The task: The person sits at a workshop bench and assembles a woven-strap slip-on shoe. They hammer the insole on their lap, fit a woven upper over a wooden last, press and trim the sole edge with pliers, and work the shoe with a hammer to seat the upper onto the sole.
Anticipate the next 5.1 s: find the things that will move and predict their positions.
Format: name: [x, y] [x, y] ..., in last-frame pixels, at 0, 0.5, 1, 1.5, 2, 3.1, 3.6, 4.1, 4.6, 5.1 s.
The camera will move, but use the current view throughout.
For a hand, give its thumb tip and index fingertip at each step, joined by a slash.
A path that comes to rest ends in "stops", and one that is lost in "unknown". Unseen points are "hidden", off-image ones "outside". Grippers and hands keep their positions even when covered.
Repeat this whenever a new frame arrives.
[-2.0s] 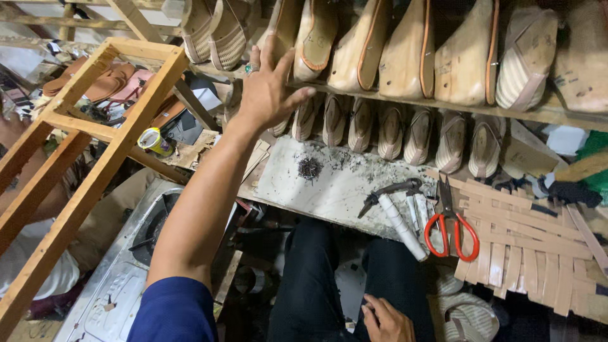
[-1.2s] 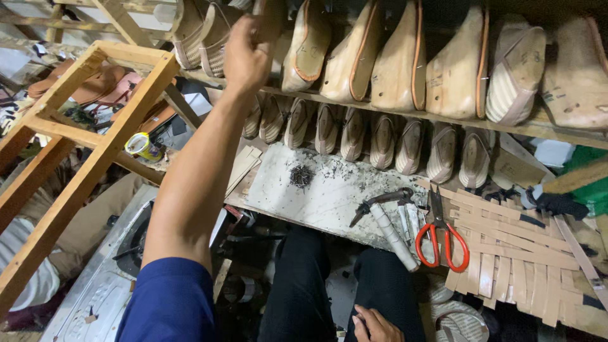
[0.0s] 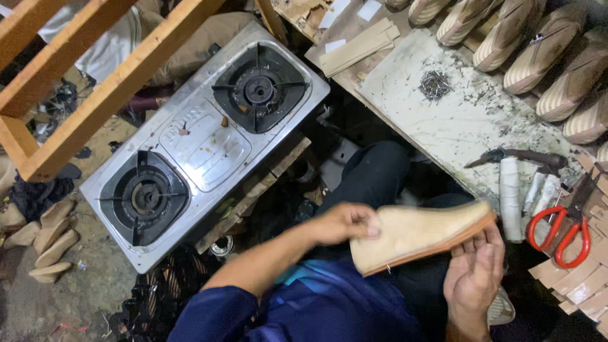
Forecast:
wooden shoe last with insole: [420, 236] [298, 35] [252, 71] [243, 114] [435, 231] [392, 247] [394, 252] [383, 245] [368, 235] [368, 238]
cream woven shoe upper: [501, 307] [501, 307] [501, 307] [501, 307] [501, 307] [501, 307] [479, 332] outside outside outside
left hand: [376, 234]/[382, 230] [283, 55]/[270, 46] [243, 82]/[226, 78] [222, 132]/[211, 126] [390, 279]/[394, 256] [372, 243]/[378, 220] [373, 246]/[382, 224] [365, 244]/[370, 219] [350, 237]/[356, 212] [350, 241]/[355, 217]
right hand: [490, 246]/[486, 219] [430, 249]/[442, 237] [426, 250]/[435, 239] [419, 250]/[427, 239] [395, 264]/[455, 245] [459, 321]/[467, 316] [450, 319]/[454, 315] outside outside outside

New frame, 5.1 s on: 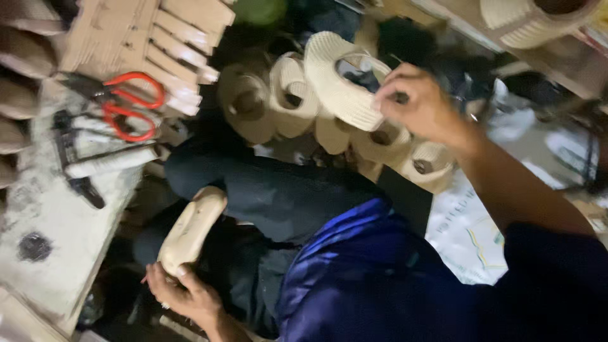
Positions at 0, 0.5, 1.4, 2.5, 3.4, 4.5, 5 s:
wooden shoe last with insole: [192, 231] [176, 247] [190, 201] [197, 193] [194, 193] [191, 252] [204, 243]
cream woven shoe upper: [344, 81] [188, 201] [179, 256] [174, 218] [188, 215] [172, 233] [181, 219]
left hand: [182, 266]/[158, 264] [175, 265]/[152, 261] [149, 334]/[164, 280] [166, 248]/[176, 247] [169, 252]/[172, 254] [186, 255]/[167, 240] [185, 237]/[144, 220]
right hand: [375, 107]/[375, 100] [288, 215]/[290, 209] [253, 212]/[245, 205] [189, 172]/[168, 161] [222, 147]/[205, 134] [201, 244]/[136, 219] [209, 223]/[155, 201]

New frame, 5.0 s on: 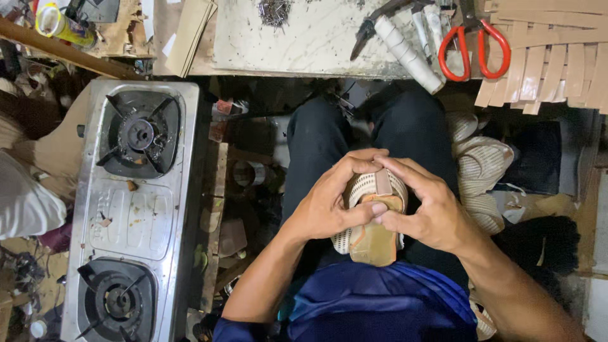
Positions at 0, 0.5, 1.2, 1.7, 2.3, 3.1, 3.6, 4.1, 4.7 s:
wooden shoe last with insole: [374, 226] [367, 226] [367, 231] [366, 235] [369, 242] [371, 240] [381, 224] [392, 191] [365, 183]
cream woven shoe upper: [372, 188] [365, 196] [364, 198] [364, 203] [368, 210] [372, 216] [393, 252] [343, 170] [343, 170]
left hand: [377, 210]/[378, 168] [363, 213]/[382, 178] [367, 218]/[378, 178] [369, 220]/[379, 183] [373, 227]/[386, 192] [370, 237]/[376, 181] [385, 247]/[391, 216] [387, 204]/[403, 183] [306, 172]/[301, 158]
right hand: [384, 216]/[382, 159] [377, 219]/[369, 167] [383, 218]/[378, 204] [394, 225]/[383, 209] [390, 223]/[390, 206] [400, 225]/[408, 209] [436, 252]/[451, 241] [412, 210]/[417, 189] [409, 211]/[417, 193]

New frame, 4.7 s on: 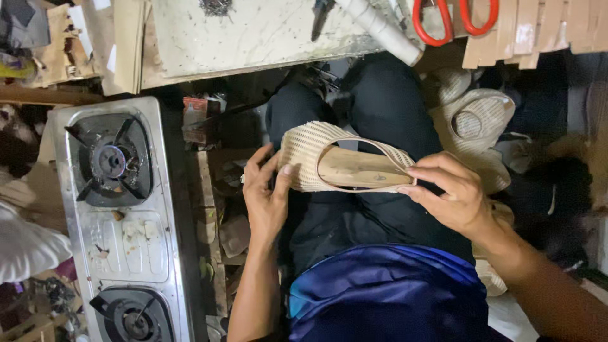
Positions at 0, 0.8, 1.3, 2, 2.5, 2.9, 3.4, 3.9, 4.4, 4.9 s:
wooden shoe last with insole: [353, 168] [351, 165] [355, 173] [363, 177] [385, 174] [352, 215] [343, 197] [337, 184] [337, 174] [335, 173]
cream woven shoe upper: [328, 159] [323, 165] [326, 174] [331, 180] [349, 190] [344, 185] [354, 185] [348, 176] [348, 165] [346, 163]
pliers with white-wrapped handles: [397, 10] [397, 10] [397, 10] [397, 10] [397, 10] [397, 10] [397, 10] [397, 10] outside outside
left hand: [289, 169]/[281, 153] [278, 152]/[276, 157] [274, 165]/[273, 172] [269, 182]/[272, 186] [307, 205]/[313, 208] [327, 210]/[308, 154] [327, 172]/[327, 142] [321, 153]/[321, 127] [320, 144]/[321, 117] [318, 144]/[317, 116]
right hand: [404, 191]/[410, 171] [406, 186]/[412, 166] [411, 189]/[420, 171] [421, 185]/[435, 163] [349, 207]/[343, 193] [357, 203]/[358, 170] [356, 169]/[346, 146] [362, 8]/outside outside outside

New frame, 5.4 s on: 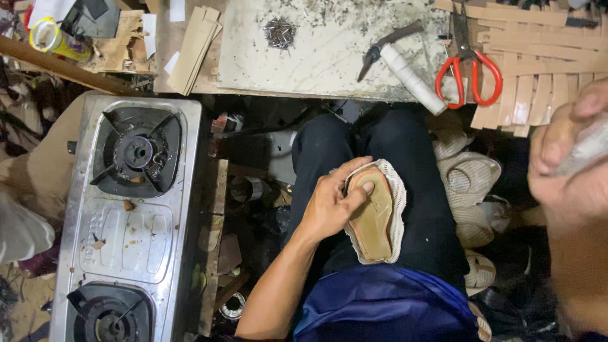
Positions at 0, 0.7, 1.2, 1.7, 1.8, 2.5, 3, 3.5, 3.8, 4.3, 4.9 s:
wooden shoe last with insole: [372, 214] [394, 237] [383, 237] [380, 242] [377, 241] [378, 227] [356, 212] [373, 203] [360, 211] [354, 231] [367, 278]
cream woven shoe upper: [385, 207] [405, 236] [389, 226] [389, 232] [386, 231] [387, 219] [361, 204] [355, 209] [346, 209] [348, 215] [365, 244]
pliers with white-wrapped handles: [584, 147] [454, 239] [418, 226] [418, 241] [414, 244] [535, 317] [434, 287] stops
left hand: [370, 188]/[371, 160] [395, 216]/[400, 186] [389, 215]/[394, 180] [379, 202]/[384, 194] [368, 203]/[375, 191] [364, 215]/[375, 175] [335, 198]/[332, 163] [299, 208]/[330, 174] [322, 202]/[324, 180] [330, 223]/[332, 194] [347, 264]/[355, 220]
right hand: [578, 130]/[544, 127] [433, 236]/[425, 242] [408, 231]/[410, 229] [405, 243]/[417, 243] [404, 248]/[406, 245] [411, 243]/[413, 237] [430, 256]/[426, 239] [403, 237]/[421, 205] [383, 249]/[398, 217] [378, 307]/[387, 255] [396, 249]/[392, 236]

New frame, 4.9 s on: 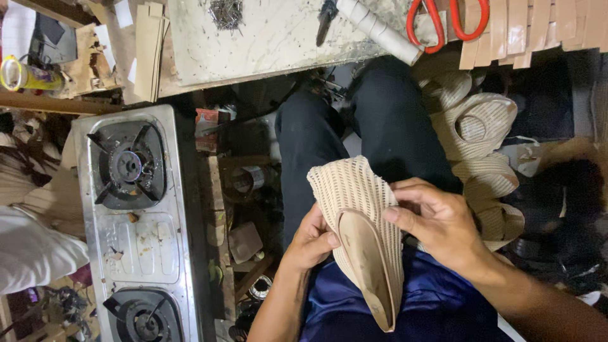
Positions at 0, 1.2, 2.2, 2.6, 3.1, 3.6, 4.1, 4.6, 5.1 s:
wooden shoe last with insole: [361, 249] [375, 266] [363, 151] [358, 151] [355, 156] [350, 152] [352, 155] [356, 155] [343, 164]
cream woven shoe upper: [355, 214] [370, 234] [359, 148] [354, 149] [349, 153] [345, 150] [348, 151] [350, 151] [330, 171]
pliers with white-wrapped handles: [417, 255] [417, 255] [440, 204] [468, 171] [412, 149] [395, 144] [403, 144] [456, 145] [440, 181]
left hand: [335, 239]/[346, 189] [330, 224]/[407, 218] [388, 167]/[373, 142] [382, 169]/[368, 145] [384, 171]/[371, 151] [370, 160]/[365, 144] [379, 170]/[370, 147] [379, 170]/[370, 146] [407, 155]/[391, 139]
right hand: [389, 215]/[384, 201] [415, 222]/[403, 222] [432, 215]/[424, 196] [445, 180]/[435, 131] [408, 146]/[418, 157] [400, 158]/[408, 146] [414, 159]/[423, 159] [423, 156]/[420, 164] [429, 182]/[426, 192]

